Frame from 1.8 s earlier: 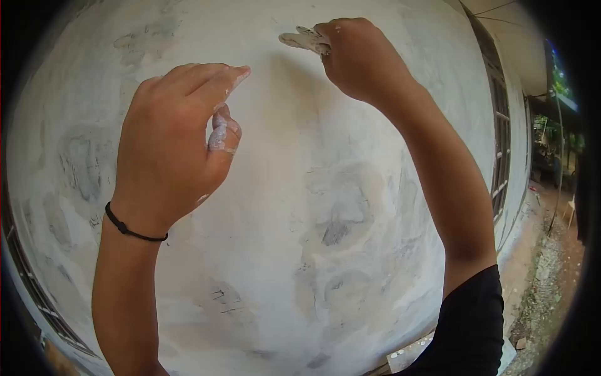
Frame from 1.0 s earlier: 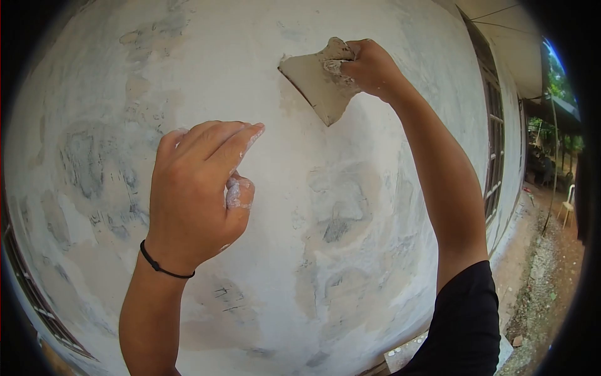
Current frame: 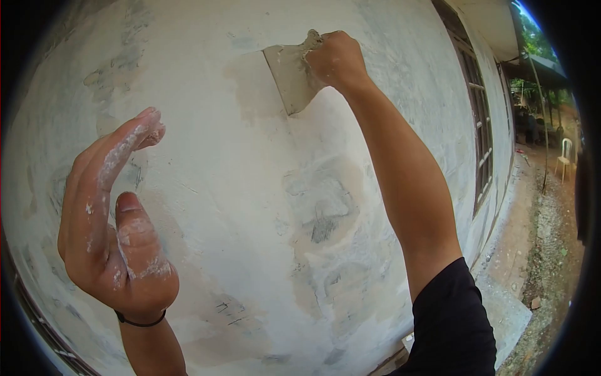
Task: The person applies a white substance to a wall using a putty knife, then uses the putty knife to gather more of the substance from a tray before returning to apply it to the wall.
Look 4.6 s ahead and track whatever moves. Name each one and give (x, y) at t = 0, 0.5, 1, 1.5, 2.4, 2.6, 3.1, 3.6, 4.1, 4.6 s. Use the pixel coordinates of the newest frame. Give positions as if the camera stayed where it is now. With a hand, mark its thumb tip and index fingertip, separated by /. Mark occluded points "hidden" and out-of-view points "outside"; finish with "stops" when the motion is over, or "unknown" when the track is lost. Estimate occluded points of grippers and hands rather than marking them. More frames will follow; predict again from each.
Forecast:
plaster-coated putty knife: (294, 73) (218, 117) (293, 82) (262, 102) (323, 63) (253, 110) (244, 89) (272, 36) (184, 86) (363, 61)
left hand: (121, 199)/(143, 123) (92, 262)/(90, 193) (172, 202)/(186, 126) (107, 248)/(96, 184) (181, 147)/(202, 94) (116, 196)/(125, 130) (121, 202)/(125, 132) (141, 201)/(148, 145) (112, 233)/(105, 160) (211, 204)/(216, 145)
right hand: (314, 58)/(321, 58) (169, 117)/(170, 122) (314, 73)/(318, 71) (211, 97)/(210, 101) (319, 40)/(326, 42) (193, 98)/(194, 101) (266, 77)/(272, 75) (279, 55)/(285, 59) (193, 77)/(199, 77) (375, 50)/(376, 52)

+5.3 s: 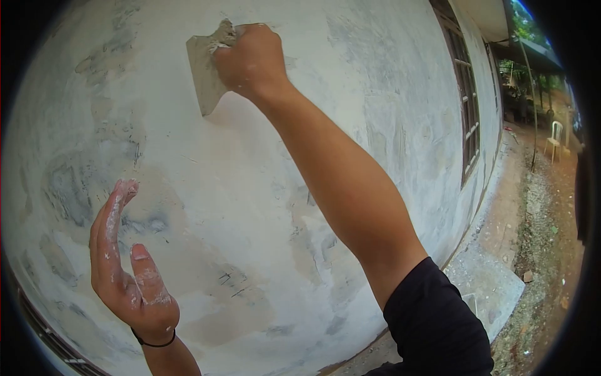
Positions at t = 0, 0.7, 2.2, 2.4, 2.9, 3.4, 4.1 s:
plaster-coated putty knife: (208, 68) (272, 77) (288, 8) (266, 39) (314, 185) (258, 211) hidden
left hand: (134, 244)/(120, 188) (195, 221)/(193, 165) (239, 177)/(237, 128) (251, 154)/(250, 102) (264, 171)/(258, 123) outside unknown
right hand: (223, 58)/(229, 58) (283, 105)/(285, 107) outside (287, 48)/(281, 47) (334, 199)/(326, 190) (278, 222)/(268, 218) unknown

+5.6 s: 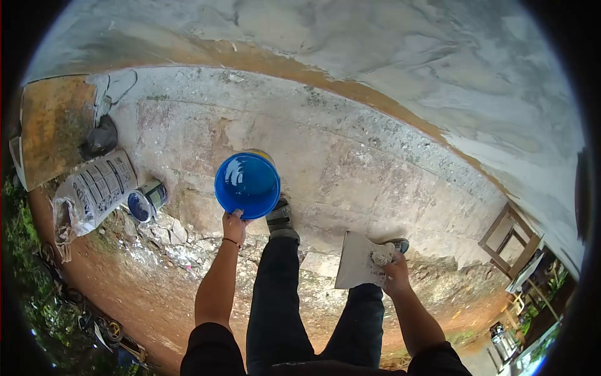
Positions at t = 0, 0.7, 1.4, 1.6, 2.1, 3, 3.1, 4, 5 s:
plaster-coated putty knife: (363, 260) (506, 317) (530, 290) (534, 282) (537, 271) (531, 268) stops
blue bucket with yellow label: (248, 184) (513, 281) (543, 264) (545, 259) (546, 252) stops
left hand: (241, 210)/(240, 200) (511, 293)/(513, 277) (548, 267)/(547, 260) (551, 263)/(550, 256) (553, 258)/(552, 250) stops
right hand: (376, 258)/(373, 251) (505, 320)/(505, 316) (529, 294)/(528, 292) (533, 285)/(532, 282) (535, 274)/(534, 272) (529, 271)/(529, 269) stops

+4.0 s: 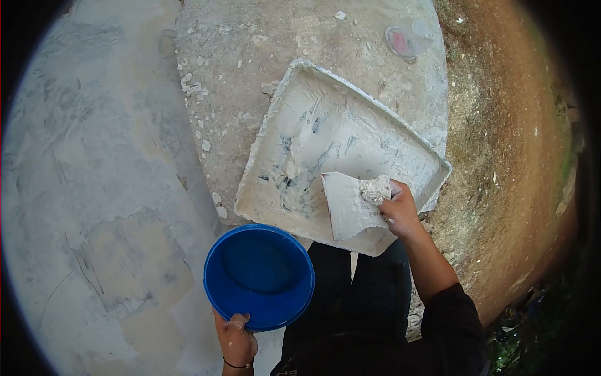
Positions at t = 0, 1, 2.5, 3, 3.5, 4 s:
plaster-coated putty knife: (353, 203) (352, 210) (345, 183) (329, 175) (307, 182) (295, 171)
blue bucket with yellow label: (259, 276) (259, 273) (303, 221) (312, 218) (260, 234) (260, 234)
left hand: (244, 320)/(225, 287) (243, 313)/(226, 283) (308, 239)/(299, 232) (314, 228)/(311, 225) (280, 245)/(266, 234) (273, 241)/(250, 235)
right hand: (368, 196)/(363, 187) (364, 202)/(360, 195) (354, 184)/(343, 167) (339, 193)/(334, 177) (332, 202)/(316, 198) (322, 190)/(306, 187)

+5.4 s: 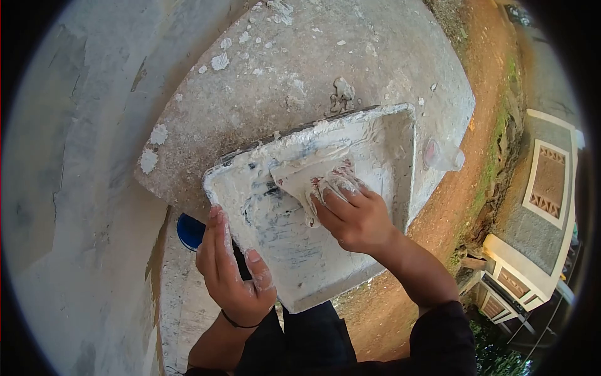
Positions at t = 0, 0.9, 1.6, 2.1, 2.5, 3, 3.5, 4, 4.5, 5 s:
plaster-coated putty knife: (315, 180) (319, 178) (329, 186) (318, 183) (319, 192) (326, 200) (307, 186) (307, 186) (360, 190) (329, 202)
right hand: (332, 220)/(317, 200) (340, 207)/(326, 183) (352, 231)/(336, 212) (336, 221)/(323, 204) (331, 232)/(317, 217) (340, 234)/(330, 225) (323, 223)/(313, 214) (336, 221)/(318, 206) (377, 204)/(371, 191) (353, 213)/(347, 200)

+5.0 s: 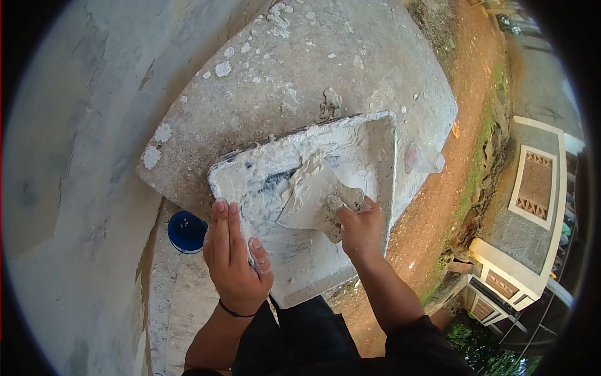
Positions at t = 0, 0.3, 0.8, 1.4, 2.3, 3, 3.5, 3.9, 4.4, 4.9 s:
plaster-coated putty knife: (317, 199) (325, 228) (318, 174) (319, 180) (318, 180) (291, 168) (287, 185) (271, 174) (303, 193) (306, 177)
left hand: (250, 242)/(232, 208) (250, 243)/(232, 208) (250, 244)/(232, 208) (250, 244)/(230, 207) (251, 246)/(231, 208) (251, 245)/(225, 207) (242, 247)/(224, 205) (242, 254)/(224, 205) (244, 248)/(225, 207) (240, 255)/(227, 206)
right hand: (340, 209)/(334, 197) (343, 231)/(336, 217) (330, 208)/(321, 190) (340, 210)/(324, 191) (339, 205)/(321, 191) (304, 206)/(292, 191) (300, 220)/(290, 208) (284, 213)/(282, 205) (319, 236)/(304, 228) (322, 203)/(317, 185)

